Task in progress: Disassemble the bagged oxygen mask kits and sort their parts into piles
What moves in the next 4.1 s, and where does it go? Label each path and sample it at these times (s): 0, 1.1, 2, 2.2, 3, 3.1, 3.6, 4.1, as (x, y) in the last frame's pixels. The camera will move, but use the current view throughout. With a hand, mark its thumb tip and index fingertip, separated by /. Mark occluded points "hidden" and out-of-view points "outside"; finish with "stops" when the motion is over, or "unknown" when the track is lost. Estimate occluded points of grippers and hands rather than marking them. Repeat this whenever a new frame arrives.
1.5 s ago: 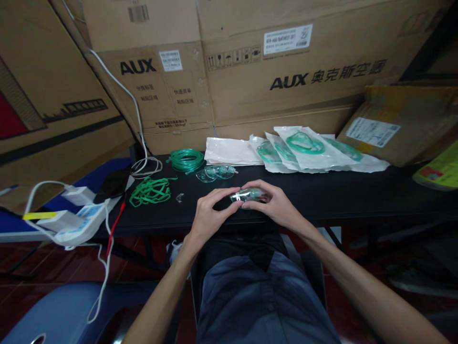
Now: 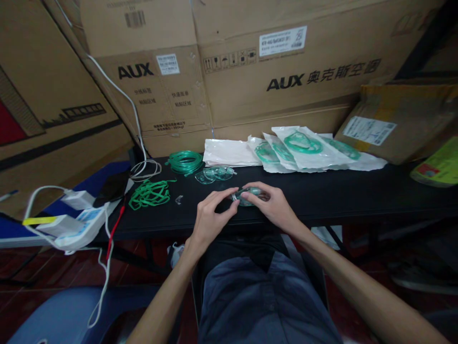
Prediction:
clear oxygen mask: (248, 196) (248, 195) (231, 157) (227, 164) (218, 173) stops
small metal nose clip: (234, 197) (180, 198) hidden hidden hidden hidden hidden hidden
left hand: (237, 202)/(239, 190) (187, 203)/(186, 187) (218, 168)/(223, 165) stops
right hand: (242, 196)/(241, 191) (242, 196)/(240, 192) (230, 165)/(233, 159) (229, 168)/(232, 162) (229, 174)/(224, 167) (229, 174)/(224, 166) (228, 174)/(223, 167) (231, 174)/(227, 162)

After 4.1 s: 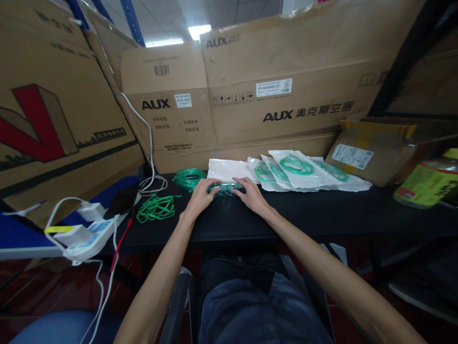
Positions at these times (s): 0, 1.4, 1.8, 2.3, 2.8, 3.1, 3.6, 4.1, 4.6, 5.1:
white and clear kit bag: (301, 169) (306, 169) (304, 159) (240, 159) (232, 172) (229, 174) (227, 176) (230, 178) (233, 178) (240, 184)
coil of green tubing: (296, 165) (304, 166) (306, 169) (275, 169) (230, 169) (229, 171) (227, 175) (233, 178) (238, 181) (246, 185)
clear oxygen mask: hidden hidden hidden hidden (228, 169) (226, 171) (225, 175) (230, 177) (235, 181) (240, 184)
left hand: (219, 188)/(223, 183) (213, 182)/(218, 181) (224, 178)/(228, 177) (246, 158)/(259, 165) (228, 177)/(228, 172) (225, 182)/(224, 176) (226, 186)/(220, 174) (229, 188)/(228, 179) (232, 188)/(231, 184) (220, 180)/(224, 180)
right hand: (232, 191)/(229, 180) (277, 167)/(282, 163) (292, 139)/(296, 138) (258, 154)/(255, 159) (274, 172)/(270, 177) (274, 181)/(270, 186) (272, 185)/(269, 187) (264, 192)/(263, 184) (256, 200)/(253, 190) (259, 199)/(256, 196)

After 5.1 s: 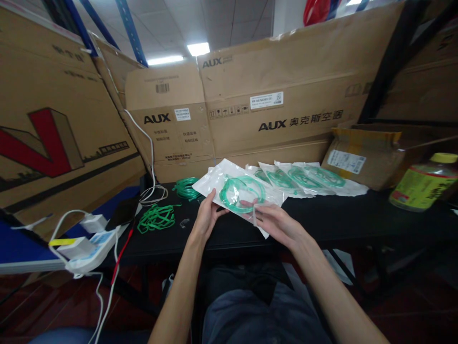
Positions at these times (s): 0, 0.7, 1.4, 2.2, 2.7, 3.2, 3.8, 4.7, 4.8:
white and clear kit bag: (236, 193) (234, 193) (215, 184) (222, 180) (226, 177) stops
coil of green tubing: (242, 194) (245, 195) (291, 206) (310, 212) (310, 213) (309, 213) (308, 214) (272, 220) (270, 220)
clear oxygen mask: (237, 193) (241, 193) (281, 197) (298, 205) (298, 205) (296, 205) (295, 206) (258, 215) (256, 216)
left hand: (218, 190)/(222, 189) (215, 190)/(221, 189) (192, 188)/(196, 185) unknown
right hand: (254, 208)/(252, 205) (260, 207)/(262, 204) (314, 215)/(309, 211) (329, 220)/(323, 216) (329, 219)/(324, 215) (330, 219)/(324, 215) (329, 219)/(323, 215) (288, 218)/(284, 218) (285, 217)/(282, 218)

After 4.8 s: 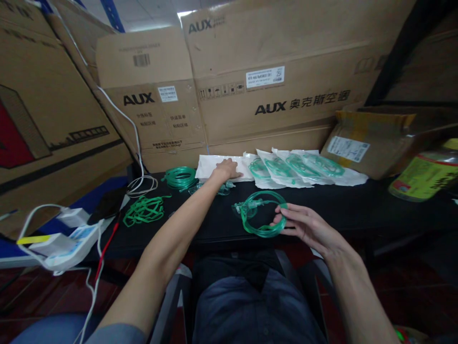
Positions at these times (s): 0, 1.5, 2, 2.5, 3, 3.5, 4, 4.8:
coil of green tubing: (264, 213) (243, 218) (243, 217) (243, 217) (245, 216) (246, 215) (248, 214) (253, 215)
clear oxygen mask: (249, 208) (233, 212) (234, 212) (232, 207) (206, 209) (203, 211) stops
green elastic strap: hidden (242, 229) (243, 229) (239, 226) (219, 221) (232, 213) (230, 214) (226, 216)
left hand: (242, 172)/(238, 166) (239, 204)/(236, 212) (237, 204)/(233, 213) (239, 208)/(236, 210) (218, 204)/(216, 208) (233, 198)/(227, 198) (241, 202)/(239, 198) (253, 197)/(253, 196)
right hand: (280, 211)/(276, 211) (242, 206)/(238, 206) (243, 205)/(240, 209) (246, 204)/(240, 211) (246, 204)/(242, 204) (251, 202)/(249, 198) (256, 202)/(253, 196) (254, 195)/(260, 194)

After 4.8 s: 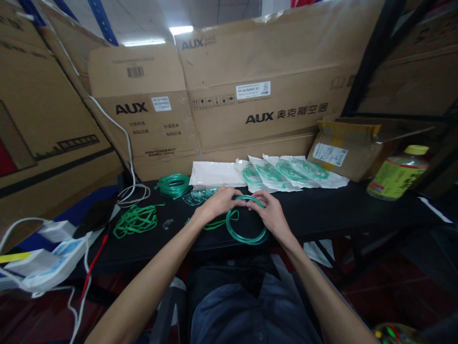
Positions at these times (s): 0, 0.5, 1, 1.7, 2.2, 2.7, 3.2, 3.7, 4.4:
coil of green tubing: (247, 220) (234, 164) (173, 168) (174, 183) stops
clear oxygen mask: (197, 220) (197, 220) (197, 220) (197, 220) (200, 217) (222, 212) (226, 209) (229, 211) (234, 219)
green elastic strap: (218, 224) (218, 224) (218, 224) (218, 224) (222, 222) (226, 226) (226, 237) (227, 244) (218, 253)
left hand: (247, 202)/(246, 202) (217, 153)/(217, 152) (163, 164)/(161, 167) (166, 174)/(158, 172) (204, 215)/(201, 212) (223, 218)/(224, 201) (222, 209)/(220, 206) (225, 212)/(226, 212) (219, 211)/(221, 216)
right hand: (248, 200)/(253, 199) (272, 185)/(261, 192) (264, 188)/(256, 195) (256, 195)/(251, 203) (241, 205)/(238, 214) (227, 211)/(226, 204) (232, 203)/(235, 206) (224, 216)/(225, 196) (232, 220)/(232, 212)

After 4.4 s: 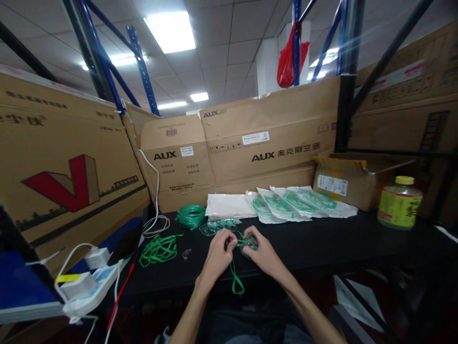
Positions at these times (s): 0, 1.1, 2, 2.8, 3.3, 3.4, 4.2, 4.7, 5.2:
clear oxygen mask: (248, 243) (251, 240) (250, 240) (257, 236) (254, 236) (254, 236) (250, 236) (251, 241) (249, 233)
green elastic strap: (235, 277) (240, 277) (250, 279) (240, 270) (168, 207) (169, 223) (173, 248) (164, 246) (164, 246)
left hand: (234, 238)/(236, 243) (237, 234)/(240, 238) (243, 241)/(244, 249) (233, 236)/(229, 247) (166, 208)/(163, 212) (165, 219)/(161, 225) (185, 228)/(182, 229) (248, 230)/(249, 242) (241, 231)/(243, 235)
right hand: (246, 246)/(246, 239) (249, 245)/(246, 235) (247, 245)/(242, 231) (253, 239)/(252, 227) (251, 239)/(249, 228) (251, 239)/(248, 228) (246, 242)/(249, 226) (244, 245)/(242, 228) (245, 234)/(243, 227)

